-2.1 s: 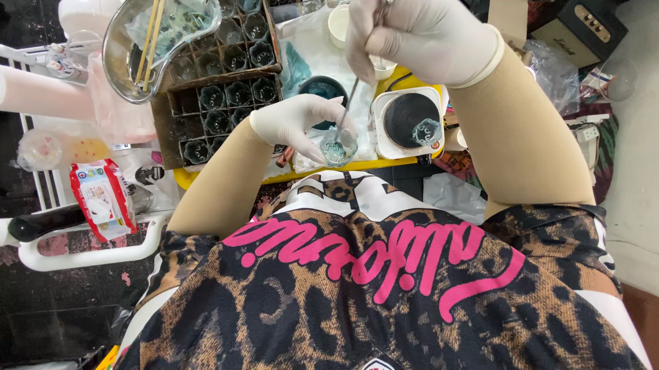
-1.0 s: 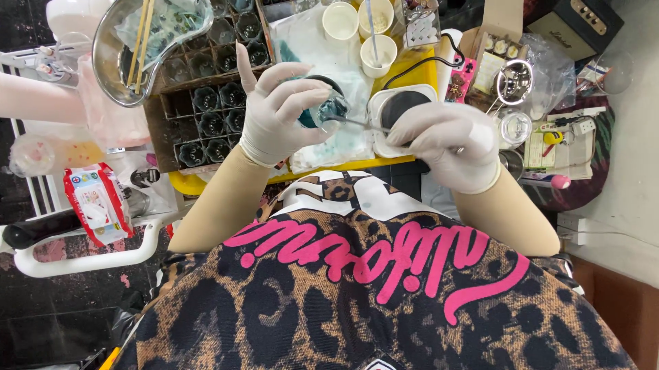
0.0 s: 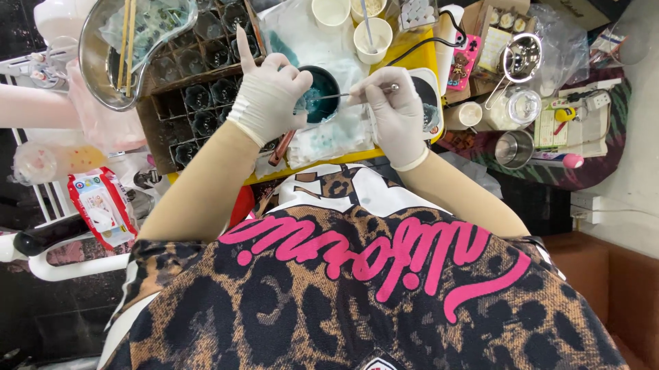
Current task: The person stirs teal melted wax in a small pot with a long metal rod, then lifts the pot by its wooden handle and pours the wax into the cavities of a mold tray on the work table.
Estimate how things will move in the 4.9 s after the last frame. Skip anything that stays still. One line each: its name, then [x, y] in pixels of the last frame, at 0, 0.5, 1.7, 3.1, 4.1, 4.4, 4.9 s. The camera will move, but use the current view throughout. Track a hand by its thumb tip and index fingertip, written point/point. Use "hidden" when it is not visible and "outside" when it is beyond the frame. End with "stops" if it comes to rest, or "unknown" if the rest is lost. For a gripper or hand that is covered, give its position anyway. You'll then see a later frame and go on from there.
long metal stirring rod: [352, 94] [345, 96] [351, 98] [368, 80] [355, 78] [355, 75] [359, 95]
small faceted glass cup: [306, 101] hidden hidden [269, 90] [176, 126] [175, 122] [217, 125]
left hand: [302, 118]/[297, 90] [288, 110]/[298, 83] [290, 107]/[309, 82] [278, 106]/[259, 79] [191, 126]/[168, 134] [189, 126]/[155, 117] [249, 113]/[231, 98]
right hand: [369, 88]/[371, 84] [359, 98]/[361, 94] [370, 95]/[370, 89] [399, 57]/[401, 57] [383, 57]/[385, 56] [384, 65]/[384, 63] [371, 101]/[365, 94]

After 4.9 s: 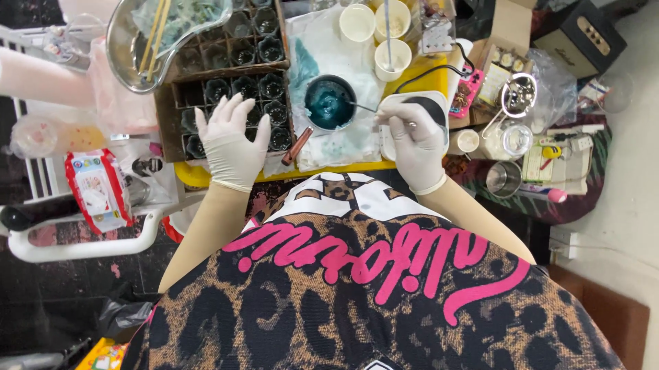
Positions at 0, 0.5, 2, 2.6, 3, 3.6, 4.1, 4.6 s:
long metal stirring rod: [379, 113] [369, 130] [351, 137] [411, 139] [411, 154] [386, 145] [386, 163] [442, 142]
left hand: [268, 119]/[252, 103] [322, 136]/[310, 129] [290, 127]/[291, 117] [302, 127]/[303, 120] [315, 127]/[315, 121] [309, 132]/[310, 126] [308, 130]/[308, 124] [310, 122]/[307, 115]
right hand: [390, 120]/[385, 113] [368, 133]/[365, 124] [347, 174]/[330, 162] [437, 152]/[438, 143] [435, 167]/[435, 164] [393, 182]/[387, 176] [397, 198]/[392, 195] [487, 164]/[479, 160]

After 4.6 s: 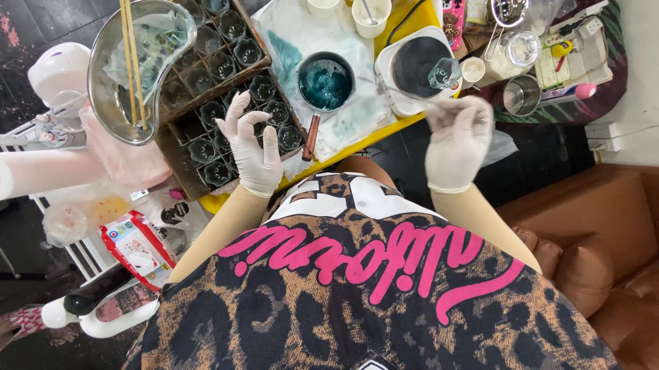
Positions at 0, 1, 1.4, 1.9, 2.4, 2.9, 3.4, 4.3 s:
long metal stirring rod: [417, 98] [482, 75] [485, 73] [487, 71] [430, 84] [401, 97] stops
small pot with wooden handle: [325, 82] [325, 82] [325, 82] [325, 82] [325, 82] [325, 82] [325, 82] [317, 71]
small faceted glass cup: [445, 74] [429, 79] [429, 80] [432, 82] [379, 98] [365, 104] stops
left hand: [274, 126]/[269, 119] [444, 95]/[420, 64] [442, 99]/[424, 70] [444, 98]/[426, 71] [389, 112]/[371, 91] [373, 119]/[355, 96] [332, 118]/[309, 91] [308, 123]/[277, 81]
right hand: [473, 106]/[463, 104] [497, 73]/[491, 69] [499, 69]/[491, 65] [502, 68]/[493, 60] [451, 79]/[441, 75] [412, 98]/[403, 97] [412, 94]/[403, 91] [414, 91]/[406, 92]

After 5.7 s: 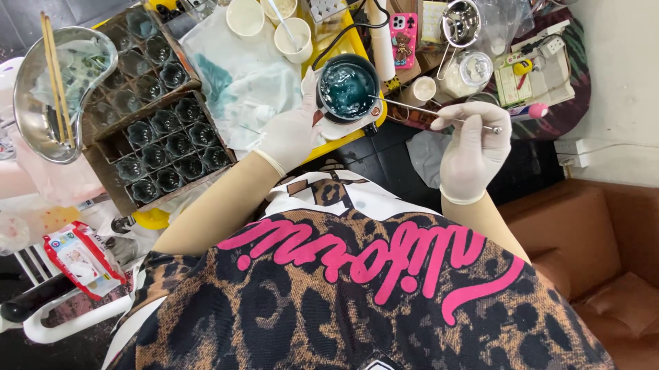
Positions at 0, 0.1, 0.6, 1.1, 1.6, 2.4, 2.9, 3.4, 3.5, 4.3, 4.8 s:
long metal stirring rod: [432, 112] [430, 111] [416, 104] [409, 104] [411, 102] [421, 99] [418, 105] [420, 103] [420, 103] [426, 106] [428, 108]
small pot with wooden handle: [347, 88] [349, 87] [346, 85] [350, 84] [353, 87] [361, 85] [361, 85] [361, 85] [361, 85] [361, 85] [366, 84]
left hand: [319, 129]/[303, 75] [320, 126]/[306, 70] [300, 105]/[314, 46] [295, 82]/[338, 39] [303, 82]/[338, 35] [300, 152]/[289, 117] [310, 152]/[296, 127] [250, 105]/[282, 108] [249, 105]/[276, 100] [280, 111]/[274, 92] [318, 79]/[322, 47]
right hand: [476, 115]/[473, 108] [471, 111]/[467, 105] [450, 102]/[445, 96] [442, 101]/[436, 94] [442, 101]/[437, 93] [457, 98]/[451, 92] [452, 104]/[446, 98] [453, 101]/[448, 95] [453, 100]/[448, 95] [460, 103]/[454, 98] [464, 108]/[458, 103]

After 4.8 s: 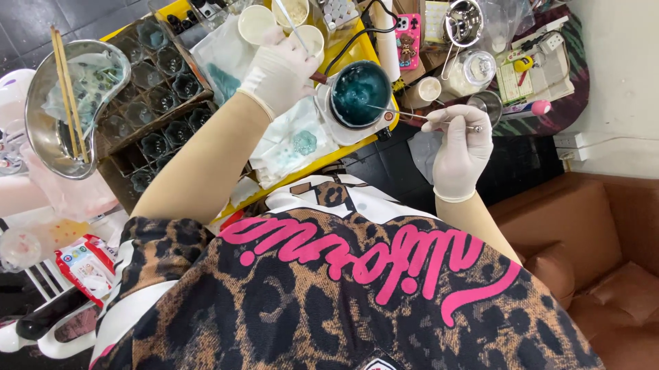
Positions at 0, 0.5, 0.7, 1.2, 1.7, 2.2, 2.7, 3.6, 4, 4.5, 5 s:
long metal stirring rod: [422, 117] [416, 108] [389, 98] [350, 102] [358, 104] [364, 109] [368, 110] [302, 113] [290, 111] [277, 114] [281, 117]
small pot with wooden handle: [359, 95] [319, 81] [278, 89] [254, 96] [236, 100] stops
small faceted glass cup: [304, 142] [304, 142] [304, 142] [304, 142] [304, 142] [304, 142] [291, 146] [241, 145] [217, 145] [198, 145] [201, 141]
left hand: [311, 89]/[313, 58] [272, 101]/[256, 93] [241, 115]/[222, 113] [225, 131]/[215, 130] [251, 139]/[230, 120] [300, 155]/[282, 133] [304, 151]/[287, 140] [272, 139]/[245, 120] [259, 141]/[226, 122] [247, 142]/[213, 124] [245, 136]/[214, 123]
right hand: [458, 116]/[452, 112] [456, 107]/[450, 101] [430, 99]/[422, 94] [387, 102]/[377, 98] [396, 104]/[387, 101] [399, 109]/[390, 107] [400, 108]/[388, 107] [331, 101]/[323, 103] [315, 93]/[310, 96] [306, 105]/[300, 103] [303, 110]/[300, 116]

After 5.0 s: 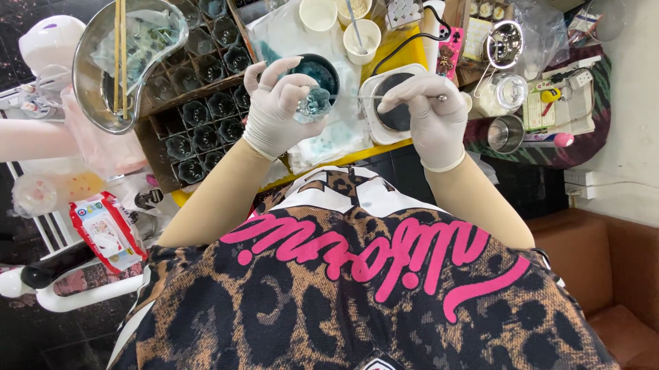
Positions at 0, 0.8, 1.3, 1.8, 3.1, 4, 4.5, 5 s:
long metal stirring rod: [381, 98] [383, 103] [370, 120] [363, 88] [328, 104] [327, 100] [357, 55] [359, 55]
small faceted glass cup: [313, 104] [312, 99] [312, 97] [304, 82] hidden hidden hidden hidden
left hand: [320, 114]/[303, 95] [316, 109]/[302, 97] [315, 100]/[299, 94] [308, 91]/[298, 68] [272, 86]/[292, 61] [269, 86]/[292, 62] [291, 63]/[298, 63] [291, 61]/[299, 57]
right hand: [406, 94]/[401, 100] [415, 103]/[412, 108] [401, 124]/[397, 129] [396, 94]/[388, 93] [353, 112]/[347, 114] [347, 113]/[342, 114] [401, 37]/[391, 34] [404, 33]/[393, 34]

